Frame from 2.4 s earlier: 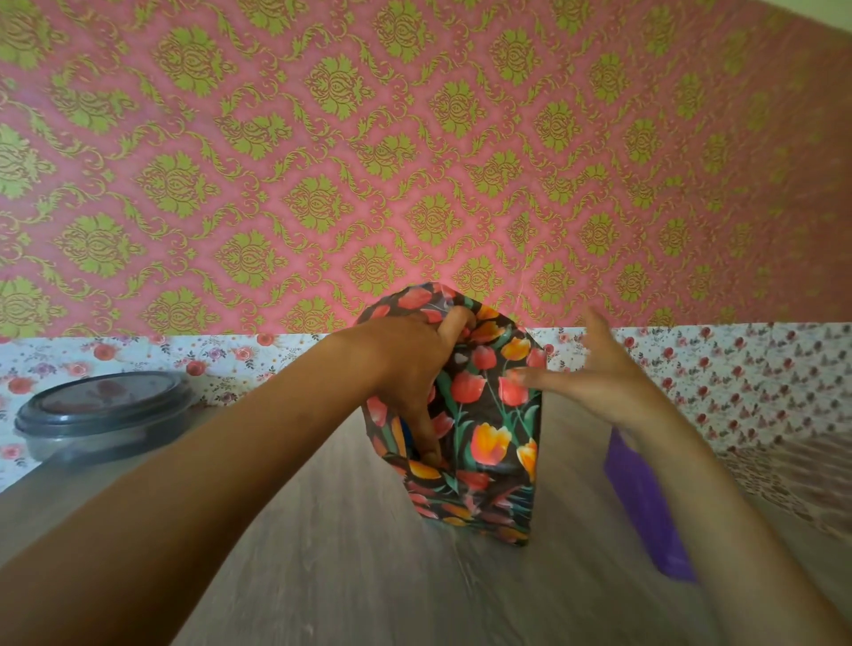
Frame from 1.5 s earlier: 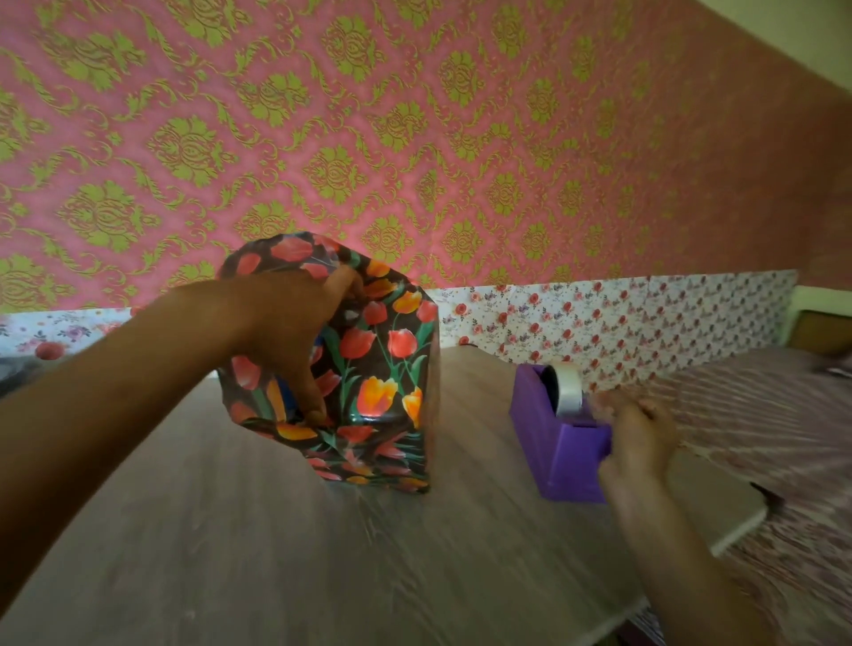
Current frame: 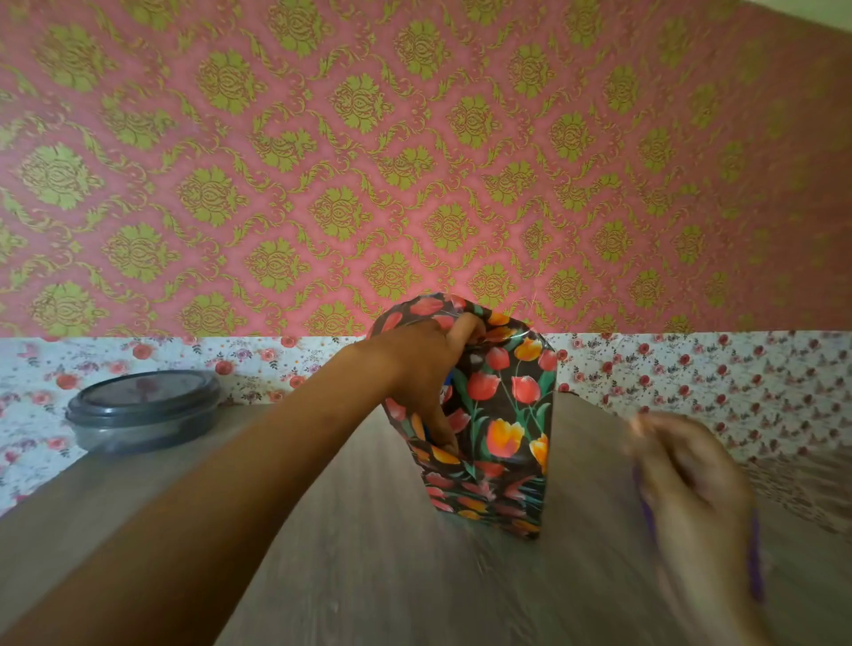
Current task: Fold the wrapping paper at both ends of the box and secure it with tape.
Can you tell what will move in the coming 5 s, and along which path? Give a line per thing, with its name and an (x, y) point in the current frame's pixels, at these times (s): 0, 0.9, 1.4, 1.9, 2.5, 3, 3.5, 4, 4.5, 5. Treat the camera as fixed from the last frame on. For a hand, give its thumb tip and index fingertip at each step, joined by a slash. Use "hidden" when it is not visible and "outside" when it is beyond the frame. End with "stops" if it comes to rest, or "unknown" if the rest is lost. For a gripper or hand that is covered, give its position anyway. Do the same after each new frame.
box wrapped in tulip-print paper: (479, 416) (473, 433) (470, 427) (483, 415) (475, 403) (474, 397) (501, 418) (514, 428) (502, 438) (489, 405)
left hand: (455, 445)/(482, 328) (452, 445)/(473, 336) (448, 449)/(476, 333) (456, 446)/(488, 339) (432, 245)/(442, 220) (400, 336)/(429, 332) (488, 347)/(484, 340) (565, 430)/(519, 333) (557, 396)/(512, 321) (567, 570)/(556, 413)
right hand: (631, 419)/(624, 422) (436, 387)/(475, 347) (448, 391)/(500, 359) (495, 424)/(512, 337) (497, 424)/(511, 329) (494, 337)/(481, 304) (525, 336)/(492, 311) (544, 333)/(531, 306) (521, 350)/(514, 352) (519, 344)/(520, 360)

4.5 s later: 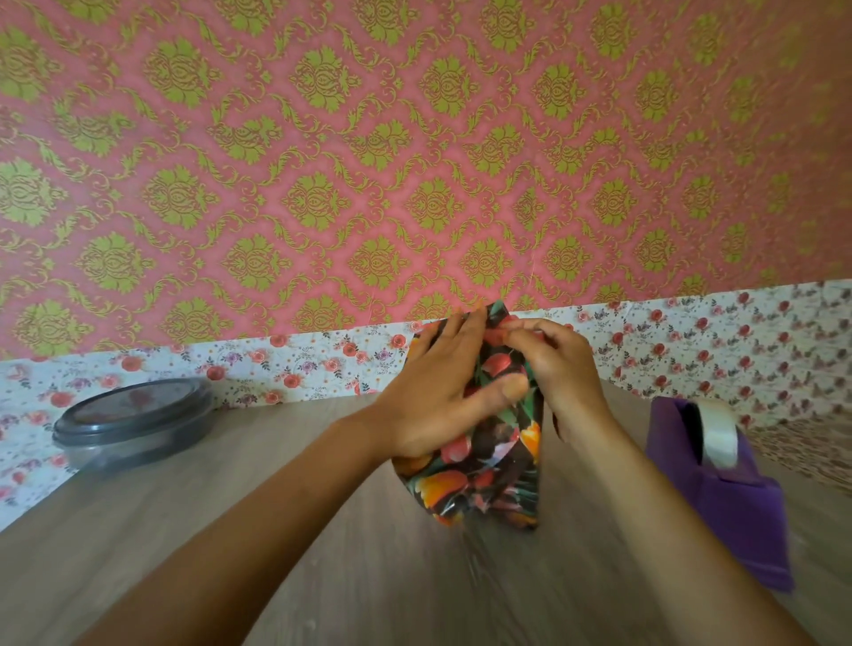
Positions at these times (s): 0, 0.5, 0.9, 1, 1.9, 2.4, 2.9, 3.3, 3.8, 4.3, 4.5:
box wrapped in tulip-print paper: (482, 433) (467, 396) (483, 426) (475, 424) (485, 426) (483, 431) (480, 426) stops
left hand: (524, 386)/(488, 300) (553, 583)/(537, 402) (523, 369)/(547, 297) (466, 330)/(490, 278) (484, 471)/(513, 317) (482, 478)/(509, 320) (484, 482)/(508, 321) (485, 481)/(509, 319) (486, 485)/(506, 301) (488, 480)/(513, 314) (489, 480)/(511, 313)
right hand: (502, 331)/(494, 334) (500, 325)/(505, 342) (506, 325)/(499, 337) (503, 325)/(499, 337) (703, 394)/(707, 380) (714, 449)/(741, 440) (736, 508)/(766, 508) (731, 511)/(735, 501) (497, 345)/(490, 335) (530, 359)/(566, 364) (612, 406)/(646, 407)

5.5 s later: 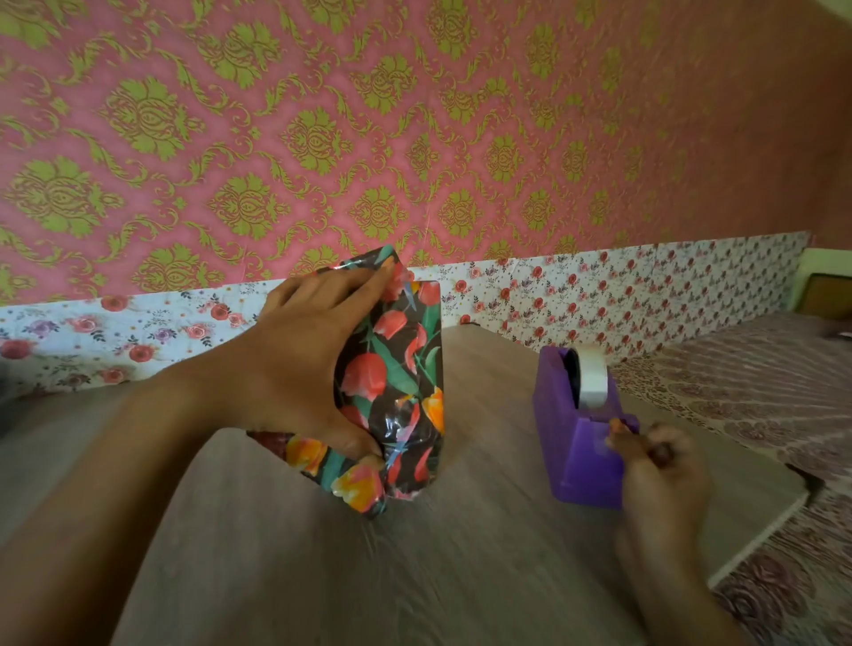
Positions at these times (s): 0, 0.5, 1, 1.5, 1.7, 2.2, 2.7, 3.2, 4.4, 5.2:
box wrapped in tulip-print paper: (373, 389) (369, 388) (373, 389) (376, 390) (375, 388) (385, 384) (372, 388) (372, 375) (353, 383) (354, 382)
left hand: (381, 466)/(401, 249) (383, 466)/(379, 229) (395, 457)/(380, 231) (398, 452)/(384, 233) (396, 454)/(382, 235) (401, 448)/(387, 242) (383, 466)/(386, 258) (324, 344)/(339, 270) (352, 295)/(330, 343) (338, 346)/(300, 230)
right hand: (611, 425)/(642, 439) (612, 432)/(640, 449) (617, 433)/(633, 472) (547, 408)/(581, 468) (394, 378)/(463, 363) (449, 385)/(504, 352) (427, 331)/(428, 291) (380, 285)/(380, 306) (363, 331)/(372, 347) (341, 316)/(366, 304)

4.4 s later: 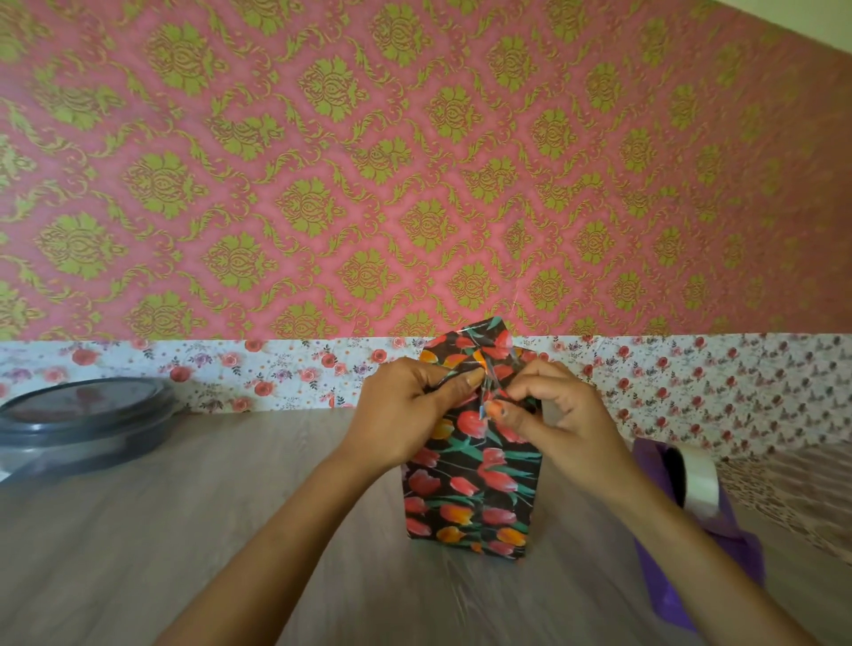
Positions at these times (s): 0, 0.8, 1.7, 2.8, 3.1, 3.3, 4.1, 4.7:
left hand: (483, 372)/(447, 407) (463, 412)/(435, 311) (500, 436)/(437, 318) (498, 418)/(446, 350) (504, 418)/(448, 346) (499, 416)/(446, 345) (505, 421)/(443, 354) (509, 427)/(443, 353)
right hand: (492, 404)/(489, 416) (475, 389)/(492, 380) (473, 416)/(502, 331) (721, 494)/(766, 521) (737, 539)/(792, 572) (726, 552)/(756, 584) (713, 551)/(722, 544) (674, 577)/(669, 585)

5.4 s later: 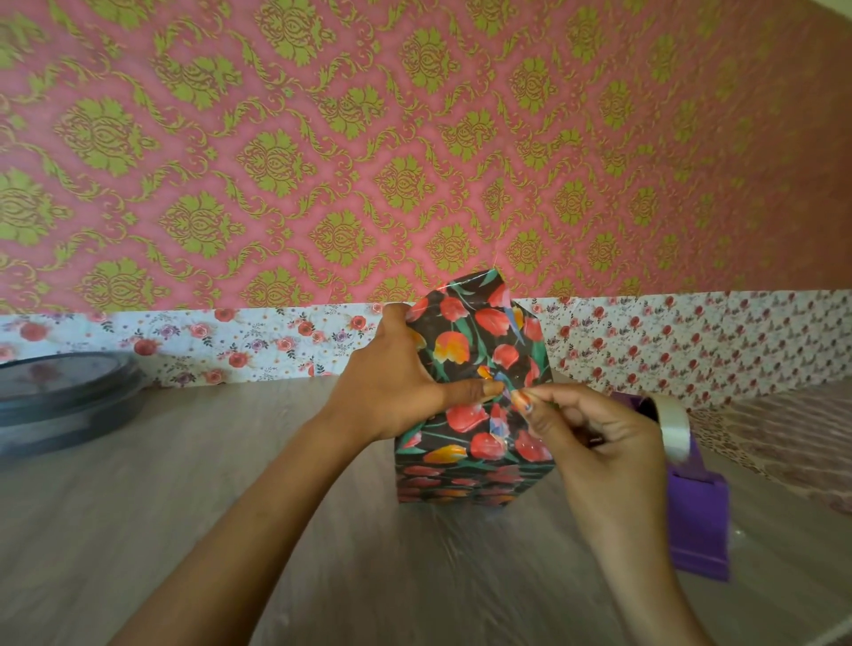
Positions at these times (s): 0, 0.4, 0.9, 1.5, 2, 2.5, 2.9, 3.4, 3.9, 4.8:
box wrapped in tulip-print paper: (473, 397) (482, 393) (483, 391) (492, 393) (493, 392) (492, 391) (499, 389) (507, 435) (509, 431) (495, 437)
left hand: (498, 382)/(424, 314) (505, 386)/(433, 324) (489, 348)/(430, 319) (515, 390)/(434, 322) (512, 393)/(430, 322) (519, 397)/(433, 322) (503, 346)/(433, 303) (478, 331)/(445, 347) (530, 334)/(474, 334) (485, 331)/(457, 327)
right hand: (518, 401)/(516, 389) (524, 407)/(568, 367) (523, 375)/(551, 397) (758, 414)/(768, 430) (701, 455)/(750, 480) (670, 507)/(685, 502) (693, 483)/(690, 486) (514, 365)/(511, 352) (514, 418)/(539, 329) (529, 426)/(539, 381)

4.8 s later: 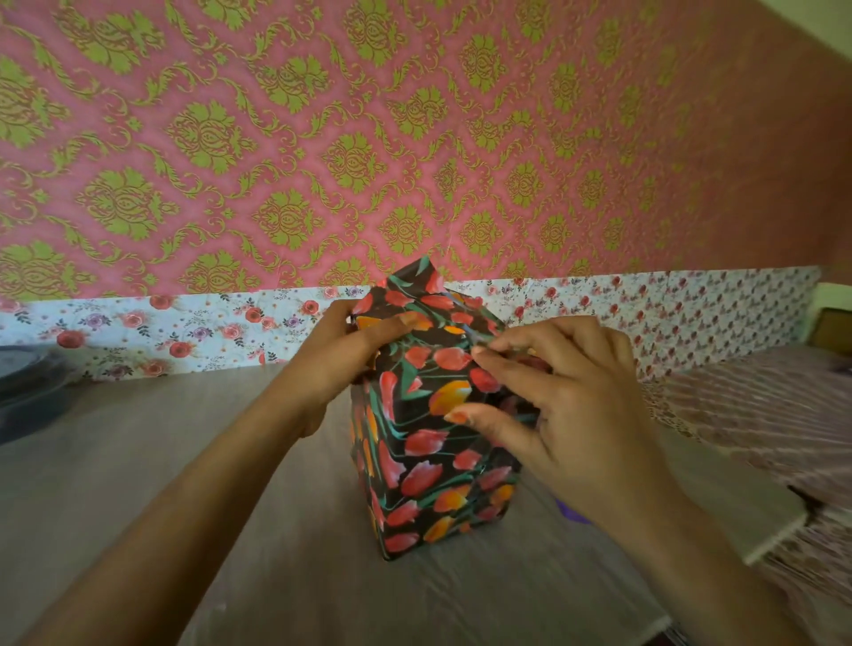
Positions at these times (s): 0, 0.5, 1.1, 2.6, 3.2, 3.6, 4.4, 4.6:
box wrapped in tulip-print paper: (433, 413) (453, 413) (453, 412) (465, 402) stops
left hand: (422, 309)/(398, 307) (446, 327)/(410, 298) (443, 330)/(409, 299) (474, 363)/(430, 298) (485, 390)/(444, 293) (487, 385)/(444, 295) (449, 296)/(418, 301) (443, 318)/(432, 318)
right hand: (459, 400)/(475, 356) (616, 393)/(622, 405) (626, 412)/(664, 429) (671, 439)/(632, 400) (494, 370)/(465, 307) (501, 369)/(515, 319) (509, 332)/(505, 317) (475, 347)/(462, 329)

